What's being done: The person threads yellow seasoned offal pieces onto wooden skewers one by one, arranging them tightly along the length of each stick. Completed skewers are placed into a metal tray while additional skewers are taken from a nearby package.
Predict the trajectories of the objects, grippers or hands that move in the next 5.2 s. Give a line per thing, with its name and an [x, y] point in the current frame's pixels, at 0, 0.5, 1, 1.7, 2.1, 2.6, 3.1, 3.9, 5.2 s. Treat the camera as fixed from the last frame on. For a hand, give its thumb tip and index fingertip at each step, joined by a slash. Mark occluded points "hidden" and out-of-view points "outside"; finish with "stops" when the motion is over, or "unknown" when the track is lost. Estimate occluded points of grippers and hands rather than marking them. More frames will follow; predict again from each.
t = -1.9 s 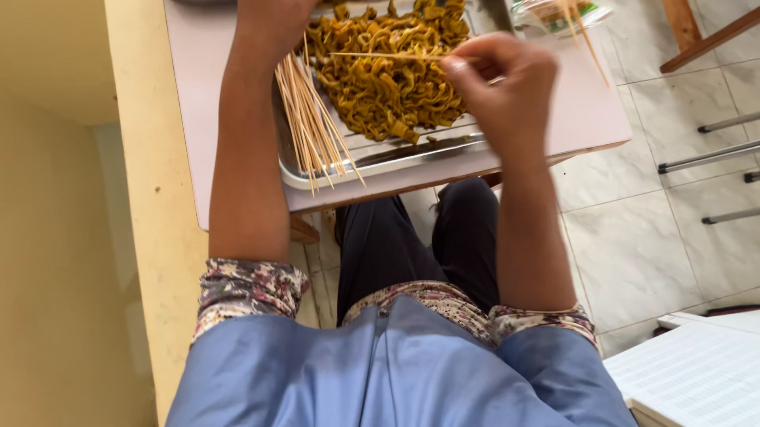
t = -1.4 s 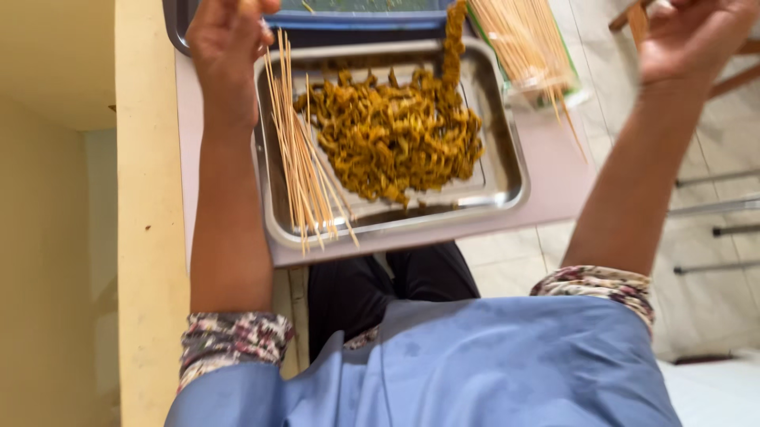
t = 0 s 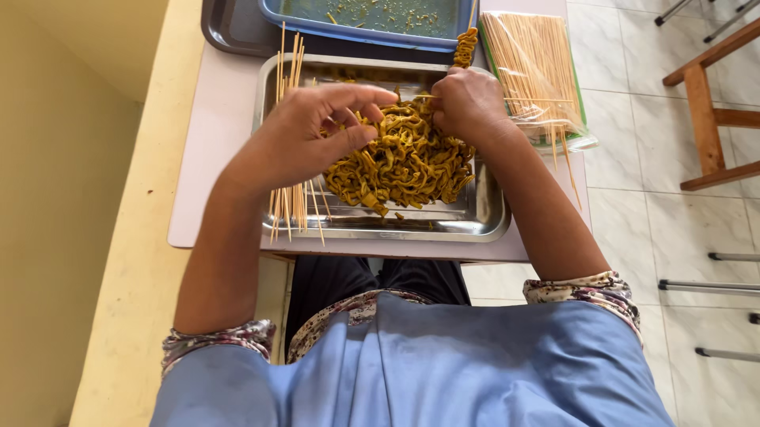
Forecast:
wooden skewer: [499, 97] [458, 20] [544, 6] [510, 47] [574, 15] [453, 94] [428, 111] hidden [449, 131]
long yellow offal strip: hidden [415, 63] [433, 69] [412, 68] [369, 7] [391, 112] [384, 109] [364, 120] [372, 118]
left hand: [371, 130]/[389, 93] [418, 120]/[424, 59] [381, 144]/[376, 136] [384, 52]/[386, 60] unknown
right hand: [436, 115]/[440, 108] [422, 45]/[440, 49] [484, 24]/[511, 33] [461, 72]/[478, 65] outside [412, 101]/[414, 102] [389, 118]/[391, 108] [410, 108]/[385, 75] [390, 131]/[375, 95]

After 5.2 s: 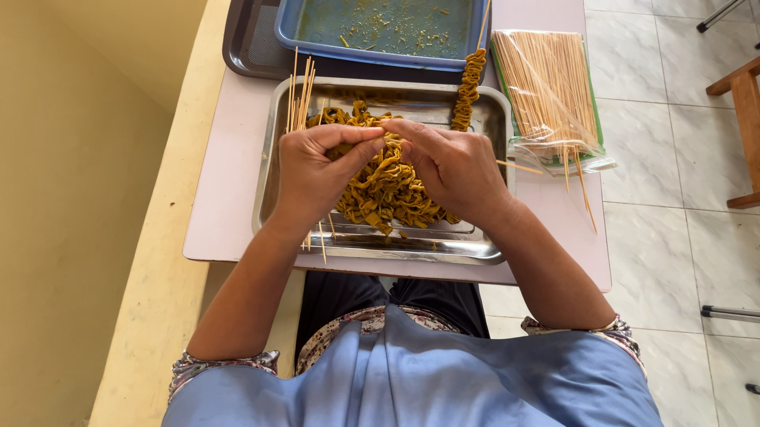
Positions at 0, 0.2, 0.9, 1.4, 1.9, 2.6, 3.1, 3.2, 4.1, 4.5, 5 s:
wooden skewer: [463, 154] [463, 160] [487, 130] [494, 128] [486, 132] [482, 144] [473, 150] [473, 149] [468, 138] [474, 146] [468, 147]
long yellow offal strip: [385, 140] [390, 143] [384, 143] [382, 155] [388, 155] [395, 150] [394, 148] [394, 148] [388, 158] [376, 154] [385, 151]
left hand: [380, 143]/[378, 128] [384, 143]/[383, 129] [375, 153]/[377, 119] [377, 168]/[378, 146] [377, 164]/[378, 150] [383, 150]/[388, 137] [392, 154]/[395, 137] [391, 152]/[393, 137] [373, 168]/[372, 161] [385, 172]/[371, 152] [380, 159]/[373, 149]
right hand: [404, 152]/[388, 118] [400, 149]/[391, 120] [408, 144]/[405, 136] [403, 154]/[409, 148] [405, 154]/[404, 147] [408, 151]/[403, 147] [400, 143]/[396, 126] [399, 144]/[395, 125] [411, 153]/[416, 154] [410, 149]/[411, 148] [418, 142]/[400, 136]

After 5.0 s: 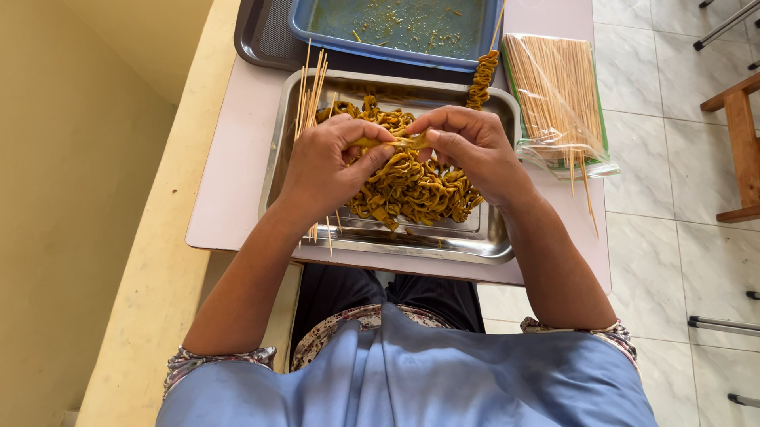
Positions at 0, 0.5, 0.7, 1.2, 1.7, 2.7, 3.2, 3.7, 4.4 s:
wooden skewer: [481, 145] [490, 144] [507, 139] [470, 146] [483, 140] [486, 155] [462, 145] [462, 151] [482, 147]
long yellow offal strip: [397, 144] [388, 138] [379, 139] [395, 154] [401, 146] [402, 148] [378, 141] [401, 155] [376, 151]
left hand: [392, 151]/[385, 141] [373, 137]/[373, 143] [367, 133]/[370, 140] [396, 150]/[401, 151] [389, 144]/[393, 148] [392, 148]/[390, 155] [370, 135]/[363, 144] [397, 153]/[386, 159] [362, 136]/[360, 147]
right hand: [431, 137]/[413, 130] [440, 146]/[430, 122] [452, 142]/[449, 125] [397, 161]/[403, 140] [432, 143]/[425, 135] [414, 154]/[420, 153] [415, 144]/[411, 121] [394, 162]/[413, 144] [424, 151]/[438, 145]

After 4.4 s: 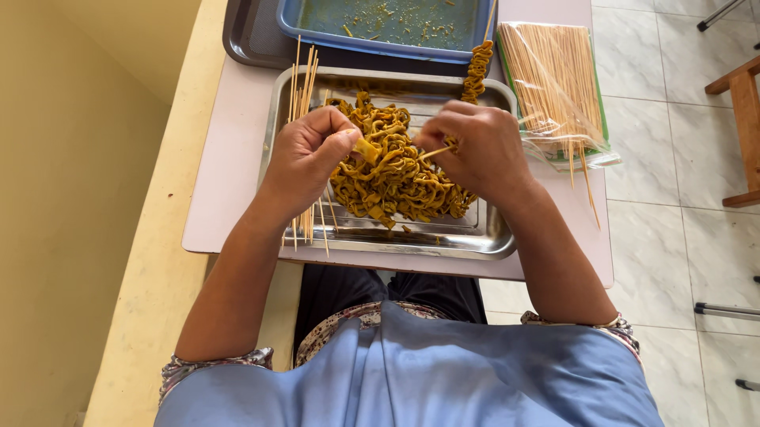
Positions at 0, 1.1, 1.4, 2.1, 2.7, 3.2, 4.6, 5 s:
wooden skewer: [475, 140] [480, 138] [461, 148] [471, 150] [477, 128] [469, 127] [487, 134] [481, 131]
long yellow offal strip: [367, 149] [370, 127] [364, 123] [387, 136] [389, 143] stops
left hand: [352, 134]/[350, 146] [367, 132]/[341, 79] [366, 133]/[337, 77] [379, 140]/[366, 92] [383, 153]/[381, 96] [380, 157]/[377, 93] [380, 155]/[371, 88] [380, 153]/[393, 95]
right hand: [416, 147]/[430, 140] [403, 138]/[391, 124] [406, 131]/[397, 118] [406, 136]/[399, 123] [389, 154]/[404, 138] [400, 156]/[411, 147] [413, 141]/[422, 144] [409, 139]/[415, 141]

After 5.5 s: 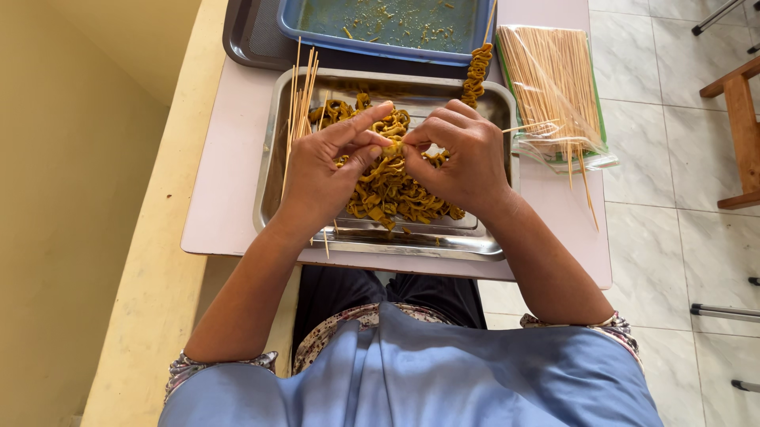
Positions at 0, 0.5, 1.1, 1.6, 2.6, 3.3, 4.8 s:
wooden skewer: [475, 136] [474, 138] [475, 142] [466, 134] [463, 139] [461, 145] [455, 140]
long yellow offal strip: [393, 148] [394, 151] [392, 145] [385, 159] [385, 161] [395, 160] [393, 166]
left hand: [384, 152]/[388, 97] [390, 153]/[388, 124] [388, 159]/[384, 129] [371, 166]/[365, 112] [374, 164]/[378, 124] [395, 167]/[399, 148] [379, 177]/[392, 118]
right hand: [411, 147]/[412, 144] [411, 149]/[411, 146] [402, 151]/[398, 132] [406, 157]/[408, 149] [402, 157]/[400, 150] [402, 155]/[403, 150] [408, 164]/[408, 157]

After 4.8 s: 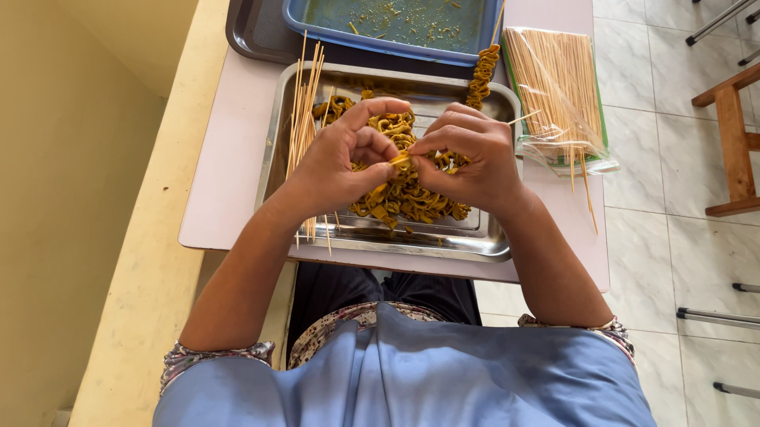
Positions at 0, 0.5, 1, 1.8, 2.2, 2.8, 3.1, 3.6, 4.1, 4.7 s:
wooden skewer: [465, 136] [489, 133] [476, 137] [472, 140] [472, 139] [467, 144] [470, 141] [481, 135] [474, 137] [471, 143]
left hand: [386, 171]/[402, 112] [371, 164]/[378, 101] [385, 168]/[397, 103] [384, 159]/[389, 152] [384, 159]/[391, 147] [399, 162]/[406, 145] [396, 165]/[399, 126] [376, 162]/[370, 97] [384, 163]/[400, 109] [397, 159]/[404, 145]

